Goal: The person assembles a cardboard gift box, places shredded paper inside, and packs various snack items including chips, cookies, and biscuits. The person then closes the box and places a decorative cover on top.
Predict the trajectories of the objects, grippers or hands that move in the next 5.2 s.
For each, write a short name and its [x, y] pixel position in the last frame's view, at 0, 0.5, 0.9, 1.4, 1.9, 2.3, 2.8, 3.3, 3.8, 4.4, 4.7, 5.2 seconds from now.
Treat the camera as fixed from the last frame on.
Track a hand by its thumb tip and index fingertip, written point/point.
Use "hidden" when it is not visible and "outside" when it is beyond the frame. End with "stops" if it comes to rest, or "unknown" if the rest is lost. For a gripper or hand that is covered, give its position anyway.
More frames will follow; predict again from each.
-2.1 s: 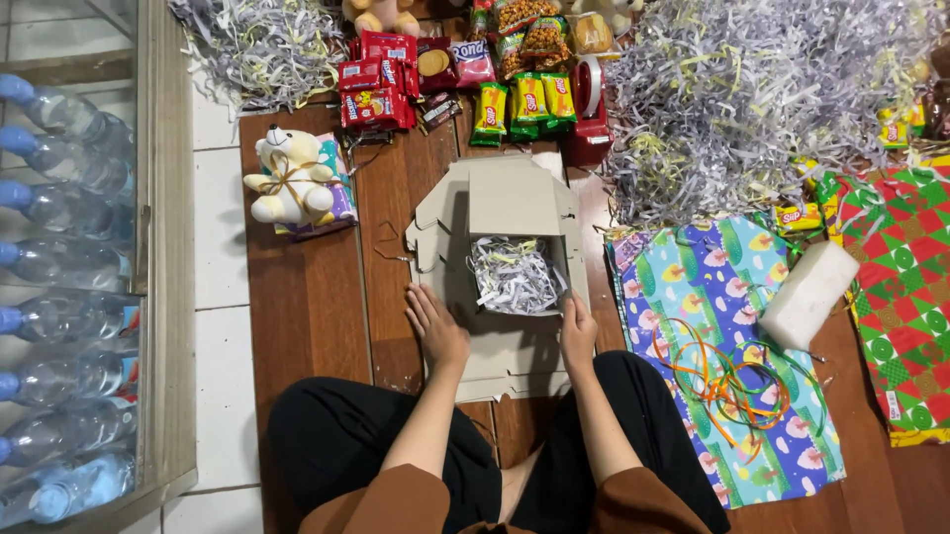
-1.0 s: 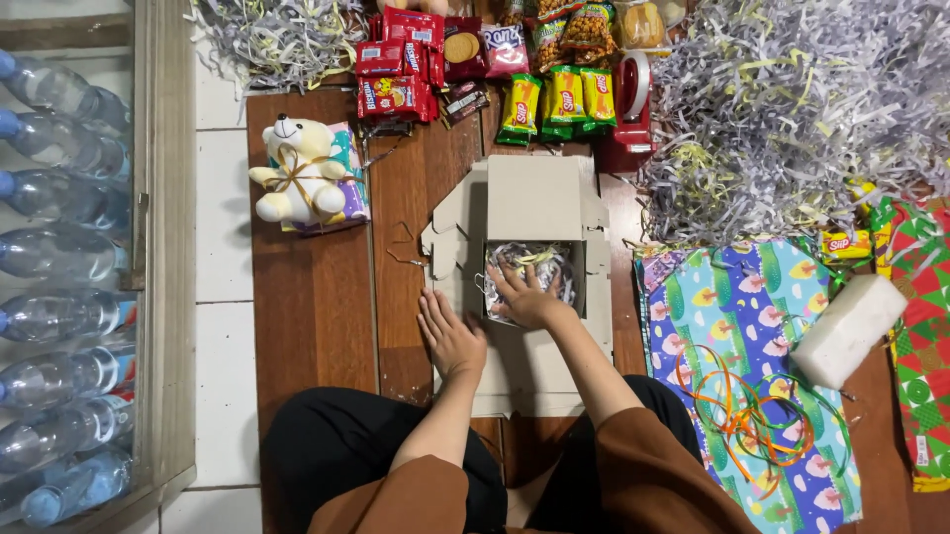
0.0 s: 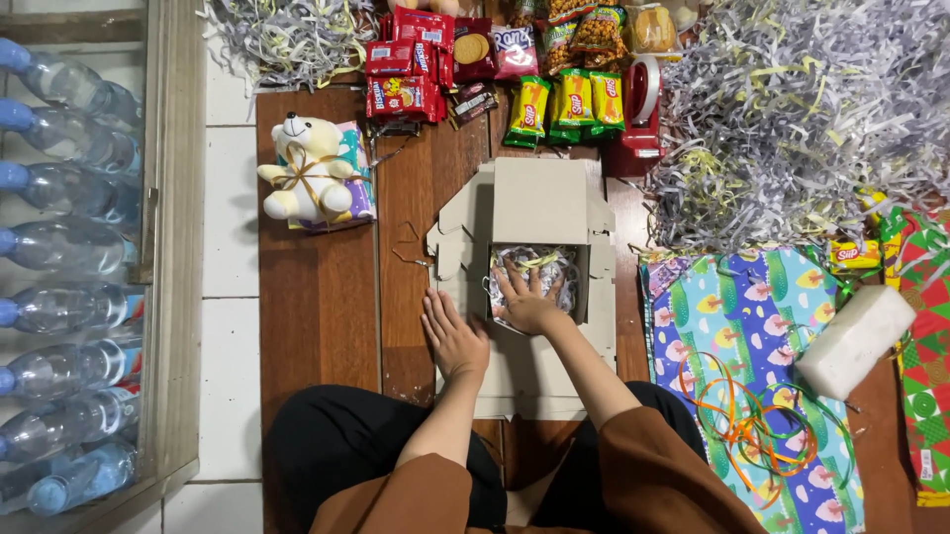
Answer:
bunch of shredded paper: [534, 282] [548, 267] stops
orange and green corn snack packet: [598, 33] [598, 33] [598, 33] [592, 28] [593, 33] [576, 213] [509, 289] [508, 290] [508, 275] stops
right hand: [489, 310]/[496, 272] [543, 281]/[538, 268] [599, 129]/[601, 120] [601, 53]/[598, 36] [618, 45]/[613, 30] [606, 251]/[599, 233] [542, 313]/[529, 303] [518, 306]/[516, 262] [511, 296]/[517, 253] [501, 286]/[499, 284] [512, 302]/[504, 298] [599, 276]/[592, 256]

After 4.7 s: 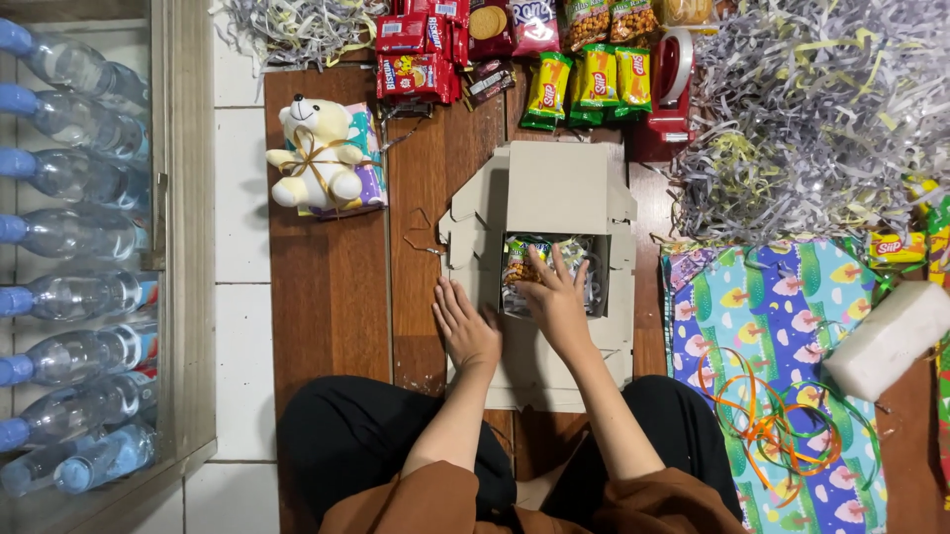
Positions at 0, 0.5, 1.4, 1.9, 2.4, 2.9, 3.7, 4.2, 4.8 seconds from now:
clear pack of yellow cookies: [684, 9] [684, 9] outside outside [575, 264] [574, 262] [565, 262] stops
right hand: [525, 291]/[516, 287] [617, 266]/[610, 245] outside outside [561, 285]/[598, 262] [556, 277]/[601, 260] [605, 291]/[610, 267] [622, 238]/[632, 216] [519, 58]/[521, 10]

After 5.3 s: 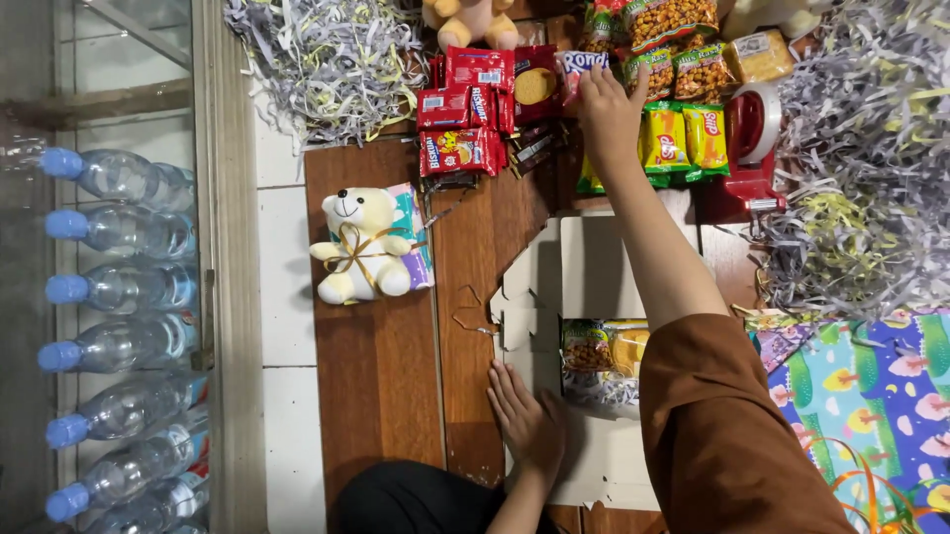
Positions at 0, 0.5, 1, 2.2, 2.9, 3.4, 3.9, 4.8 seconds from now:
pink Ronde snack packet: [583, 77] [663, 228] [640, 381] [585, 375] [593, 378] stops
dark red biscuit packet: [534, 85] [534, 85] [534, 85] [534, 85] [534, 85] [535, 85] [665, 147] [645, 376]
right hand: [573, 91]/[584, 83] [668, 267]/[683, 247] [638, 413]/[642, 405] [577, 398]/[572, 358] [593, 175]/[586, 156] [539, 94]/[552, 100] [672, 183]/[683, 182] [675, 403]/[696, 383]

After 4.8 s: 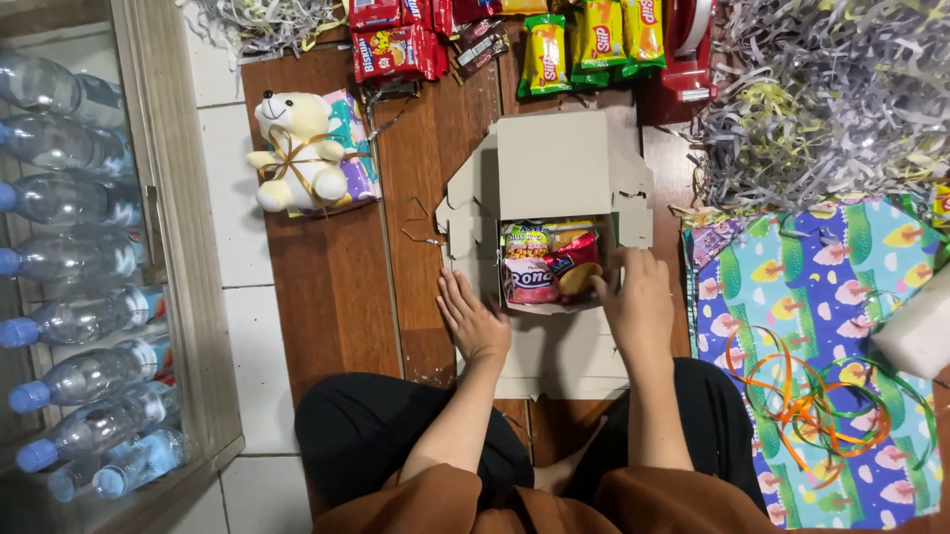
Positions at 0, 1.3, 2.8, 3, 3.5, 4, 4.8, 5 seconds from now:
small cardboard gift box: [557, 246] [557, 246] [557, 246] [557, 246] [548, 264] [534, 310] [538, 327] [538, 327]
dark red biscuit packet: [579, 271] [583, 276] [583, 276] [583, 276] [583, 276] [583, 276] [557, 329] [558, 331]
yellow and green Siip packet: [545, 53] [554, 52] [525, 253] stops
left hand: [493, 300]/[458, 274] [504, 309]/[461, 271] [494, 296]/[457, 271] [492, 296]/[457, 272] [467, 306]/[452, 281] [479, 360]/[475, 335] [526, 358]/[555, 322] [524, 352]/[554, 315]
right hand: [596, 285]/[614, 264] [551, 77]/[566, 49] [607, 241]/[610, 213] [616, 280]/[624, 261] [609, 316]/[605, 295] [588, 368]/[589, 341] [554, 358]/[569, 330] [555, 354]/[569, 335]

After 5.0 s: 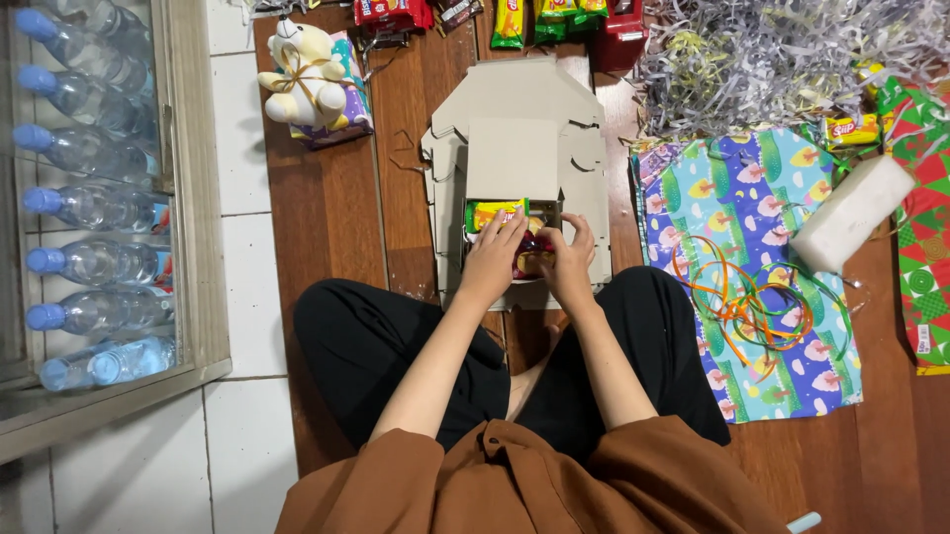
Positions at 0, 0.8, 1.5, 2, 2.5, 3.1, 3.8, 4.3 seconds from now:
left hand: [501, 257]/[527, 219] [472, 276]/[460, 252] [466, 278]/[463, 266] [461, 271]/[460, 258] [464, 268]/[459, 247] [455, 269]/[443, 239] [481, 276]/[461, 237] [480, 276]/[459, 237]
right hand: [529, 259]/[540, 236] [552, 253]/[563, 232] [554, 264]/[552, 241] [556, 256]/[553, 239] [546, 254]/[548, 229] [566, 241]/[567, 219] [454, 142]/[451, 131] [454, 162]/[455, 162]

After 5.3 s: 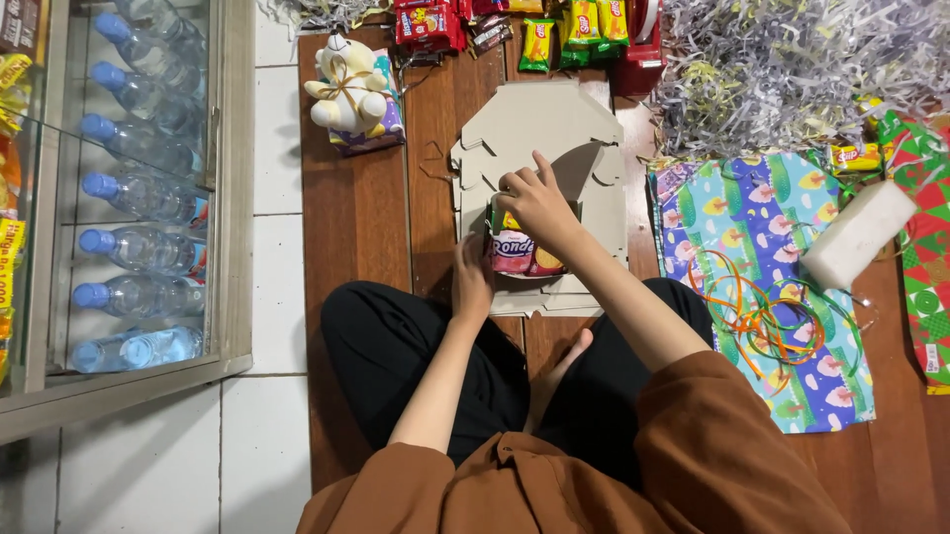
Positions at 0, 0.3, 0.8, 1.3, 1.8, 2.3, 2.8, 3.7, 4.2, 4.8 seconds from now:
left hand: [485, 257]/[481, 237] [485, 237]/[483, 223] [482, 232]/[486, 223] [485, 237]/[488, 229] [487, 241]/[482, 231] [504, 238]/[491, 235] [508, 234]/[499, 228] [508, 240]/[499, 231] [483, 264]/[482, 255] [501, 288]/[495, 260]
right hand: [506, 205]/[507, 206] [504, 221]/[509, 225] [495, 233]/[499, 240] [495, 249]/[488, 240] [497, 262]/[482, 248] [610, 213]/[611, 174] [608, 228]/[610, 213] [589, 240]/[597, 228] [590, 262]/[599, 238] [584, 275]/[590, 247]

